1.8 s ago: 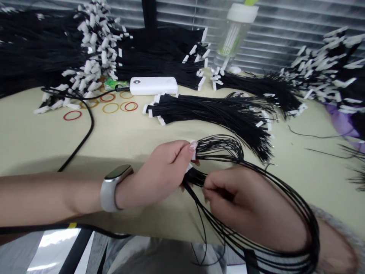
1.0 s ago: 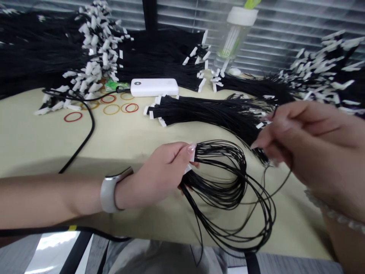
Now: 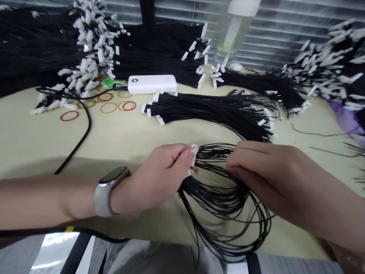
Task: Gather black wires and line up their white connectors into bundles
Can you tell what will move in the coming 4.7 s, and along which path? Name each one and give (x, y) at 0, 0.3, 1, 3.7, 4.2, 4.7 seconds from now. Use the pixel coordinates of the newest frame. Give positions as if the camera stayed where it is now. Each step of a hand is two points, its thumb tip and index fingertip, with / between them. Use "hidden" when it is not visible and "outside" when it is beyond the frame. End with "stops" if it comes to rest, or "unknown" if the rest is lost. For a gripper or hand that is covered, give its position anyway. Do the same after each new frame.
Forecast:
looped black wire bundle with white connectors: (222, 196) (221, 195) (217, 202) (223, 168) (229, 176) (224, 181)
left hand: (197, 150)/(185, 171) (198, 149)/(185, 171) (199, 152)/(186, 174) (181, 134)/(184, 149) (186, 133)/(187, 153) (185, 135)/(187, 155)
right hand: (237, 171)/(243, 181) (240, 166)/(236, 170) (219, 170)/(216, 172) (209, 194)/(212, 205) unknown

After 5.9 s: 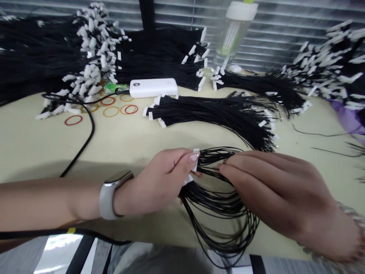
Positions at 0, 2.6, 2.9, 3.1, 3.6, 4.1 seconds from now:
looped black wire bundle with white connectors: (218, 201) (225, 183) (221, 181) (220, 181) (217, 171) (218, 175)
left hand: (199, 154)/(187, 175) (190, 140)/(190, 158) (189, 140)/(190, 158) (186, 139)/(189, 156) (179, 132)/(183, 148) (176, 135)/(183, 148)

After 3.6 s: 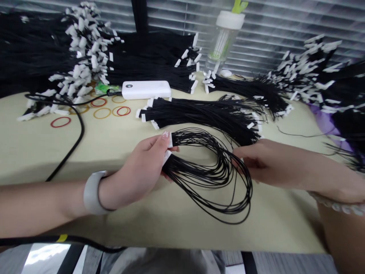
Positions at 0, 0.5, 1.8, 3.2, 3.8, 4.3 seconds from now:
looped black wire bundle with white connectors: (208, 172) (209, 176) (212, 202) (207, 207) (207, 205) (214, 214)
left hand: (171, 134)/(175, 150) (169, 137)/(176, 150) (192, 158)/(179, 178) (190, 157)/(178, 179) (190, 157)/(178, 178) (192, 158)/(185, 176)

